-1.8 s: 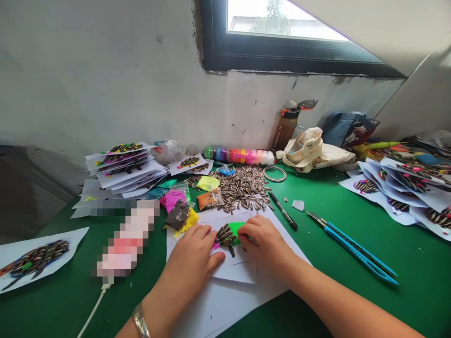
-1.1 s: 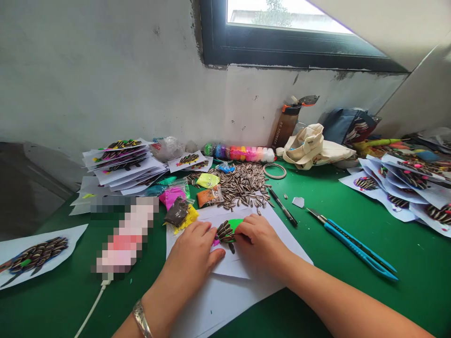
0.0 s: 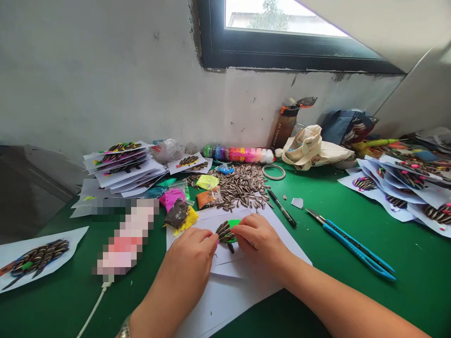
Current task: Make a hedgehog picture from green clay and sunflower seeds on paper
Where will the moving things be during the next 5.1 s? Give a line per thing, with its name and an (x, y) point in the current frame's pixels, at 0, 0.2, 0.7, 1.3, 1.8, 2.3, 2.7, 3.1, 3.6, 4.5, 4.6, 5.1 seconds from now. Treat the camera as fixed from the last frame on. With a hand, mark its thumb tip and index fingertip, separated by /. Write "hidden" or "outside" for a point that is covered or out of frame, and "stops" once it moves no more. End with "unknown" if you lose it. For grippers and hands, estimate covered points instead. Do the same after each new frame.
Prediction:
striped sunflower seed: hidden hidden hidden hidden hidden hidden hidden hidden (245, 232) (244, 234) (245, 236) (236, 239)
left hand: (212, 244)/(220, 242) (215, 249)/(222, 250) (218, 251)/(221, 252) (219, 253)/(220, 254) (219, 249)/(222, 243) (218, 250)/(220, 245) (215, 252)/(217, 249) (217, 250)/(217, 250) (217, 251)/(218, 251) (220, 258)/(221, 262) (221, 259)/(221, 262) (224, 261)/(221, 266)
right hand: (237, 231)/(234, 241) (238, 231)/(233, 239) (234, 237)/(233, 246) (236, 235)/(231, 240) (236, 236)/(231, 241) (245, 222)/(240, 226) (241, 206)/(240, 211) (240, 206)/(238, 208) (252, 235)/(244, 235) (252, 234)/(245, 237) (252, 234)/(244, 237) (242, 239)/(235, 242)

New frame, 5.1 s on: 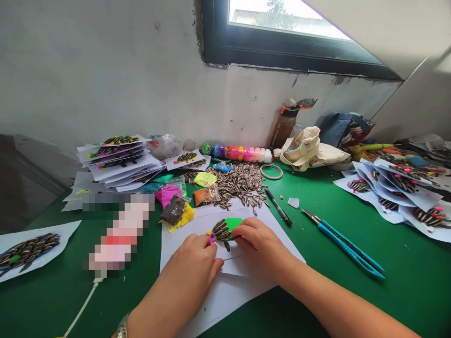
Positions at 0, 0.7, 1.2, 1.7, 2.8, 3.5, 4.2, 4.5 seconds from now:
left hand: (219, 258)/(216, 263) (219, 258)/(217, 262) (220, 254)/(217, 260) (219, 252)/(221, 247) (217, 251)/(219, 250) (219, 254)/(219, 251) (218, 248)/(220, 237) (217, 250)/(219, 247)
right hand: (238, 236)/(231, 240) (235, 235)/(227, 240) (240, 234)/(236, 239) (238, 236)/(234, 242) (229, 235)/(226, 241) (229, 235)/(227, 243) (252, 211)/(246, 214) (255, 208)/(248, 209)

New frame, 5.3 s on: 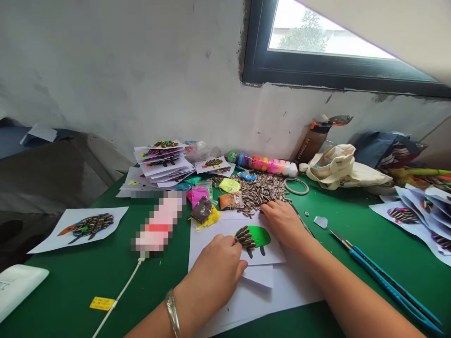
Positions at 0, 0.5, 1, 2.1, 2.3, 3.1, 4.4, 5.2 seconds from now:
right hand: (267, 213)/(263, 215) (269, 211)/(266, 215) (257, 220)/(250, 220) (251, 222)/(249, 228) (251, 222)/(249, 229) (255, 223)/(254, 231) (267, 207)/(264, 211) (264, 204)/(263, 206)

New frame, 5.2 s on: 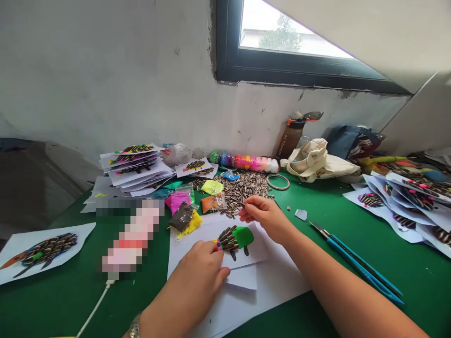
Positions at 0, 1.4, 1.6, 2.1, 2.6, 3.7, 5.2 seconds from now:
striped sunflower seed: (243, 206) (240, 225) (237, 229) (234, 231) (234, 231) (235, 232) hidden
left hand: (225, 266)/(224, 272) (212, 232)/(213, 236) (214, 242)/(213, 235) (214, 253)/(215, 245) (214, 255)/(215, 246) (213, 256)/(214, 245) (212, 256)/(214, 249)
right hand: (244, 205)/(244, 207) (246, 222)/(240, 227) (246, 227)/(237, 228) (241, 230)/(236, 233) (240, 230)/(235, 234) (241, 228)/(239, 234) (249, 217)/(244, 218)

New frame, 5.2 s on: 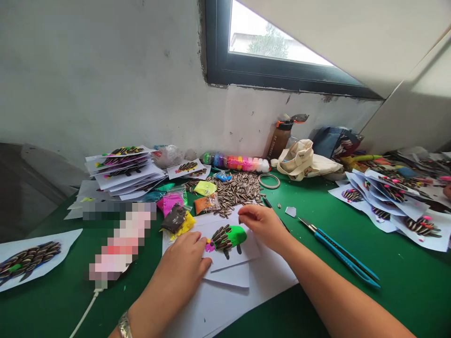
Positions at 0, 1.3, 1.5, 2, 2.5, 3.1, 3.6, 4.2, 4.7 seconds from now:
striped sunflower seed: (239, 218) (230, 232) (229, 233) (228, 234) (230, 235) (229, 236) (229, 236) hidden hidden
right hand: (242, 216)/(237, 217) (234, 229)/(229, 234) (232, 231)/(233, 237) (232, 233)/(229, 237) (236, 230)/(235, 239) (253, 212)/(249, 217) (254, 215)/(252, 219) (243, 224)/(240, 230) (240, 233)/(233, 239)

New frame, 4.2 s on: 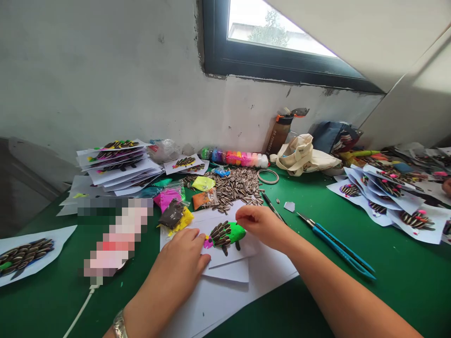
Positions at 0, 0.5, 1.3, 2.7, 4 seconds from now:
striped sunflower seed: (237, 222) (230, 227) (229, 228) (231, 229) hidden
right hand: (242, 219)/(238, 226) (238, 229)/(231, 234) (236, 229)/(230, 232) (237, 228)/(236, 234) (255, 209)/(248, 211)

